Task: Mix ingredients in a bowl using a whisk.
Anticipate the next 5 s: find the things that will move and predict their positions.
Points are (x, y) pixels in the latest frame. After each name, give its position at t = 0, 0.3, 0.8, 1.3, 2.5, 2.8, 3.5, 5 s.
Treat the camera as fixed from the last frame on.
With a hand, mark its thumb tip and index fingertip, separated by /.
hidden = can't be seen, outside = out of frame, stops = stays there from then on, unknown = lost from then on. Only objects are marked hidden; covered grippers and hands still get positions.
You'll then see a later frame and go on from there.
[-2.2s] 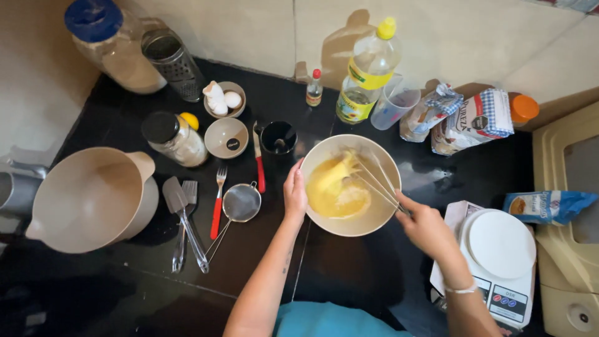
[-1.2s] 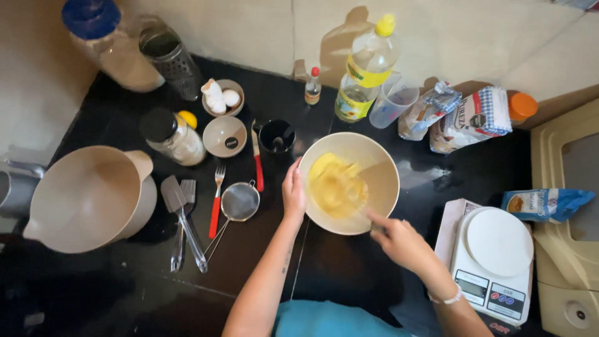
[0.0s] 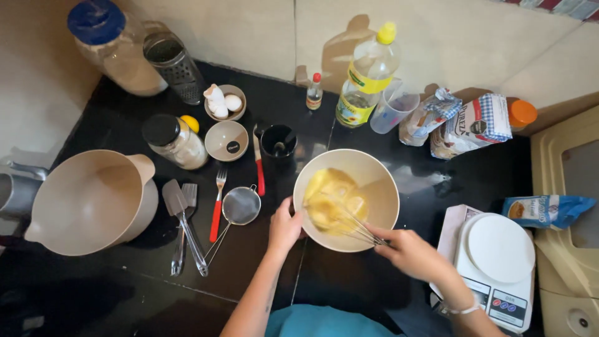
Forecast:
metal wire whisk: (362, 229) (369, 217) (380, 202) (374, 203) (380, 197) (384, 196) (366, 216) (407, 188)
beige mixing bowl with yellow egg mixture: (346, 200) (350, 188) stops
left hand: (301, 210)/(296, 197) (306, 197)/(293, 184) (302, 198)/(294, 182) (289, 183)/(291, 172) (298, 189)/(297, 174) (299, 187)/(298, 172) (298, 187)/(298, 172) (301, 196)/(298, 181)
right hand: (374, 249)/(361, 230) (379, 239)/(369, 220) (390, 223)/(385, 206) (387, 226)/(377, 205) (393, 220)/(388, 199) (394, 218)/(391, 198) (379, 238)/(368, 218) (423, 184)/(410, 181)

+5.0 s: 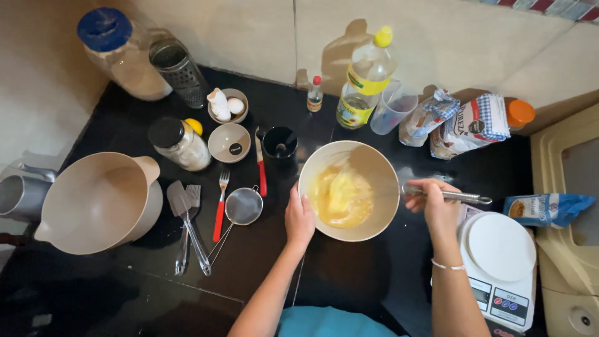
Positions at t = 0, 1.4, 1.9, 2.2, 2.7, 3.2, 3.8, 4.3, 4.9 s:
metal wire whisk: (407, 189) (399, 193) (393, 192) (398, 195) (397, 189) (415, 184) (409, 189) (405, 194) (414, 198)
beige mixing bowl with yellow egg mixture: (349, 191) (349, 191) (348, 189) (350, 190) (350, 190) (349, 191) (350, 195) (347, 197) (348, 204)
left hand: (303, 197)/(299, 182) (305, 195)/(300, 181) (304, 194)/(300, 180) (304, 195)/(301, 181) (304, 196)/(300, 182) (306, 202)/(299, 187) (308, 170)/(312, 159) (298, 206)/(293, 193) (304, 179)/(306, 167)
right hand: (424, 185)/(410, 181) (436, 166)/(428, 189) (431, 171)/(421, 191) (435, 173)/(425, 192) (439, 173)/(426, 191) (467, 173)/(452, 191) (456, 179)/(442, 197) (456, 178)/(443, 198) (465, 182)/(451, 204)

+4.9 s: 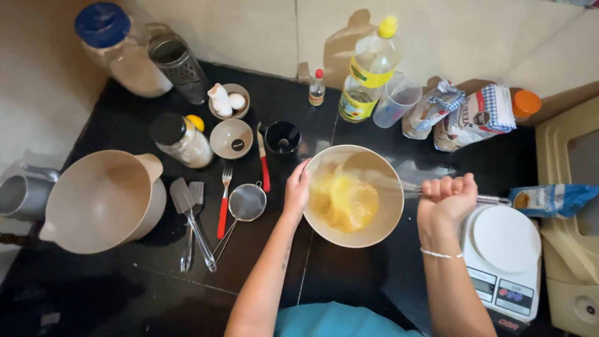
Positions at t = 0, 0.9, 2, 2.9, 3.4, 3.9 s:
metal wire whisk: (419, 189) (413, 180) (421, 182) (427, 179) (420, 191) (408, 191)
left hand: (307, 171)/(310, 159) (302, 188)/(301, 172) (304, 193)/(300, 178) (306, 169)/(307, 156) stops
right hand: (472, 173)/(458, 195) (468, 173)/(449, 191) (477, 176)/(462, 193) (480, 172)/(465, 189) (466, 167)/(454, 188) (446, 174)/(436, 194)

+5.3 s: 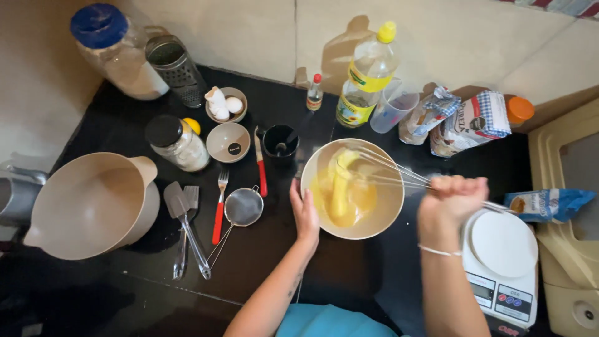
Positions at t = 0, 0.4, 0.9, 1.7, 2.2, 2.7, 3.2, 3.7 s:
metal wire whisk: (426, 183) (402, 196) (424, 184) (423, 201) (405, 195) (429, 183) (412, 200) (405, 194)
left hand: (306, 192)/(295, 181) (309, 166)/(311, 156) (305, 172)/(307, 161) (304, 185)/(302, 171) (298, 168)/(296, 159) (304, 171)/(306, 160) (302, 183)/(302, 170) (294, 178)/(290, 169)
right hand: (485, 178)/(468, 194) (443, 180)/(431, 199) (478, 179)/(464, 193) (474, 178)/(460, 198) (444, 179)/(432, 198) (485, 174)/(470, 190) (457, 175)/(446, 196) (446, 179)/(434, 197)

